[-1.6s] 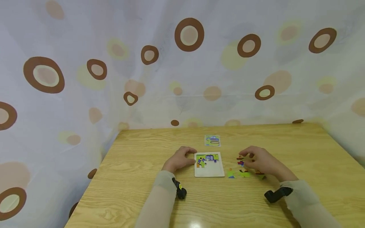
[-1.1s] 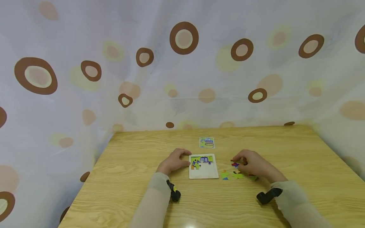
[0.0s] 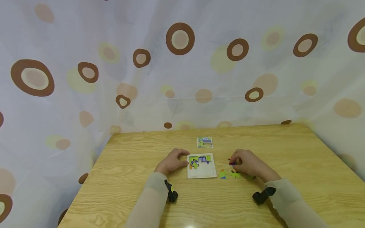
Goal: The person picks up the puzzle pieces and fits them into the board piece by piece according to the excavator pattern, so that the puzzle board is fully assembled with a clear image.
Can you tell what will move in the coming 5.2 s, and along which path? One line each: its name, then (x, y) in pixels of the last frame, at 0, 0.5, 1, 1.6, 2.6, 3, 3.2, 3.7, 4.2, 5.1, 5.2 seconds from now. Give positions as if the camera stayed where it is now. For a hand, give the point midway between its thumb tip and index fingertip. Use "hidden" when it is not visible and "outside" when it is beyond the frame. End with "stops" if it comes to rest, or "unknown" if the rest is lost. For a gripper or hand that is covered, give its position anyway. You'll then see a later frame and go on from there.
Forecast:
red and purple puzzle piece: (233, 163) (233, 164) (232, 163) (231, 162) (225, 160) (217, 160) (211, 160) (204, 163) (200, 165) stops
right hand: (233, 163) (232, 164) (232, 163) (231, 162) (228, 159) (219, 159) (215, 158) (207, 161) (203, 163) stops

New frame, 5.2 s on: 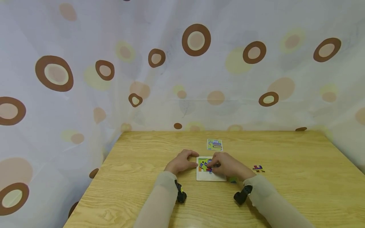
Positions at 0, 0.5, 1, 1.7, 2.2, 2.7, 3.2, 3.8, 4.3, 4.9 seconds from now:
dark purple and red puzzle piece: (258, 168) (258, 168) (258, 168) (258, 168) (258, 168) (258, 168) (258, 169) (248, 165) (234, 164) (220, 166)
right hand: (212, 166) (213, 166) (220, 160) (244, 159) (256, 162) (258, 167) (259, 167) (249, 164) (236, 163) (223, 165)

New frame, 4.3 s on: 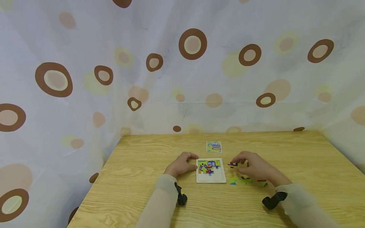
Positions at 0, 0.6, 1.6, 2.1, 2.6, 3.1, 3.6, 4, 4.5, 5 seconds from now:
dark purple and red puzzle piece: (233, 165) (219, 167) stops
green and blue corner puzzle piece: (233, 181) (233, 181) (233, 181) (233, 181) (233, 181) (233, 181) (233, 181) (233, 180) (231, 177) (222, 173)
right hand: (235, 164) (222, 166) (218, 169) (218, 168) (218, 167) (226, 168) (232, 174) (233, 177) (232, 173) (223, 169)

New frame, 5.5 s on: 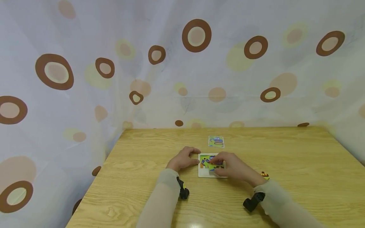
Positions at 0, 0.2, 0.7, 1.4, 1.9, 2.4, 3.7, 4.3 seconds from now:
green and blue corner puzzle piece: (212, 168) (208, 167) (204, 171) stops
right hand: (215, 165) (212, 166) (207, 169) (207, 170) (211, 168) (227, 164) (250, 172) (248, 172)

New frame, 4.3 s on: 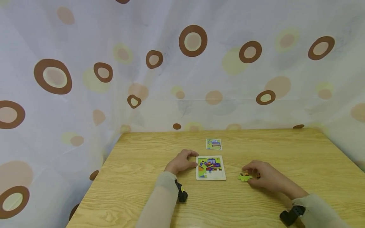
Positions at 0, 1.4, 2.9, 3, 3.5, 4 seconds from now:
green and black edge puzzle piece: (245, 177) (213, 172) (210, 174) stops
right hand: (245, 173) (215, 170) (213, 172) stops

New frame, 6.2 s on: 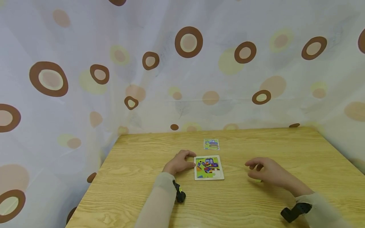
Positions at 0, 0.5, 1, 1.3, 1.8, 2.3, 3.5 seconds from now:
green and orange corner puzzle piece: (259, 176) (259, 176) (259, 177) (256, 177) (245, 172) (228, 171) (215, 173)
right hand: (247, 167) (258, 174) (256, 175) (255, 173) (244, 169) (229, 169) (217, 171)

